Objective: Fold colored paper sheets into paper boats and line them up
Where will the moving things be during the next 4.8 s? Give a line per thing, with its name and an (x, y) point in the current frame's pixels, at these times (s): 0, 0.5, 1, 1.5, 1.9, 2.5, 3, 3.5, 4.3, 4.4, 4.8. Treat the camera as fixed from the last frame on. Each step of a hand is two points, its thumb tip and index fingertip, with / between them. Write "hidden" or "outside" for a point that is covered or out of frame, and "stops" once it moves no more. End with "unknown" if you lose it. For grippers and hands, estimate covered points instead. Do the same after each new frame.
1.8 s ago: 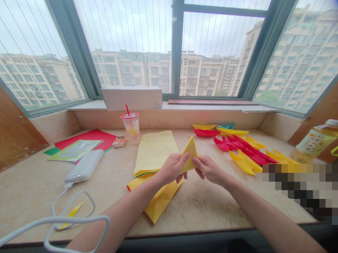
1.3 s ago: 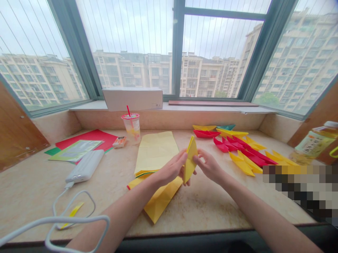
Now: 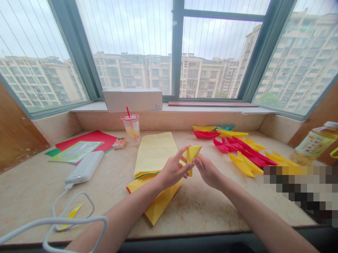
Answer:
yellow origami paper boat: (192, 155) (192, 155) (191, 156) (191, 152) (186, 157) (189, 154) (191, 152) (187, 162) (193, 164) (194, 162) (198, 152)
left hand: (194, 164)/(190, 147) (194, 164)/(190, 147) (192, 161)/(189, 146) (183, 152)/(191, 147) (190, 159)/(189, 154) (194, 166)/(189, 155) (194, 164)/(194, 158) (191, 160)/(188, 149) (191, 157)/(188, 155) (190, 155)/(186, 153) (185, 152)/(180, 150)
right hand: (195, 159)/(188, 163) (195, 159)/(189, 164) (194, 158)/(189, 154) (202, 154)/(194, 148) (195, 159)/(188, 155) (194, 156)/(192, 155) (194, 155)/(193, 158) (190, 161)/(189, 164) (198, 154)/(197, 158) (203, 151)/(201, 155) (217, 145)/(211, 147)

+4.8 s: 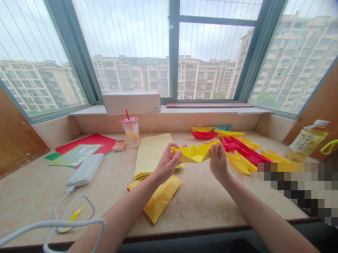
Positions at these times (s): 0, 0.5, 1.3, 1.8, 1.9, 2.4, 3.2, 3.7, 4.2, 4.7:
yellow origami paper boat: (196, 153) (199, 157) (201, 158) (191, 153) (191, 156) (193, 153) (196, 153) (197, 150) (189, 150) (190, 155)
left hand: (183, 152)/(179, 150) (186, 167)/(194, 163) (191, 163)/(190, 156) (192, 161)/(187, 164) (192, 159)/(192, 164) (196, 165)/(195, 179) (198, 170)/(198, 179) (197, 170)/(197, 177) (195, 165)/(194, 157) (189, 155)/(192, 158)
right hand: (213, 145)/(208, 147) (210, 151)/(206, 149) (212, 157)/(210, 156) (195, 154)/(193, 158) (195, 154)/(193, 160) (193, 157)/(190, 160) (195, 153)/(194, 162) (193, 155)/(188, 159) (194, 153)/(187, 148) (194, 156)/(187, 151)

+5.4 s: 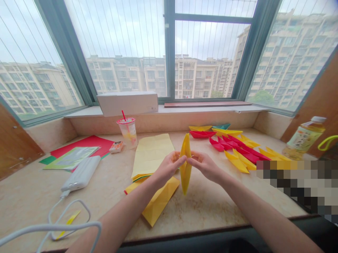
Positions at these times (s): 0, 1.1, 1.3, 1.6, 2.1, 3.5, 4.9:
yellow origami paper boat: (185, 164) (183, 163) (182, 160) (186, 159) (184, 151) (188, 152) (188, 152)
right hand: (188, 160)/(182, 158) (189, 158)/(186, 152) (186, 161)/(187, 159) (185, 162)/(189, 166) (190, 157)/(189, 157) (193, 155)/(188, 152) (192, 156)/(189, 152)

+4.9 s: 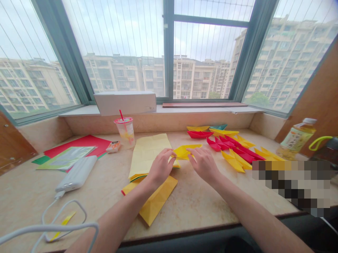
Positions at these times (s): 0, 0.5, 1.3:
left hand: (175, 157)/(178, 158) (172, 154)/(175, 154) (171, 154)/(172, 152)

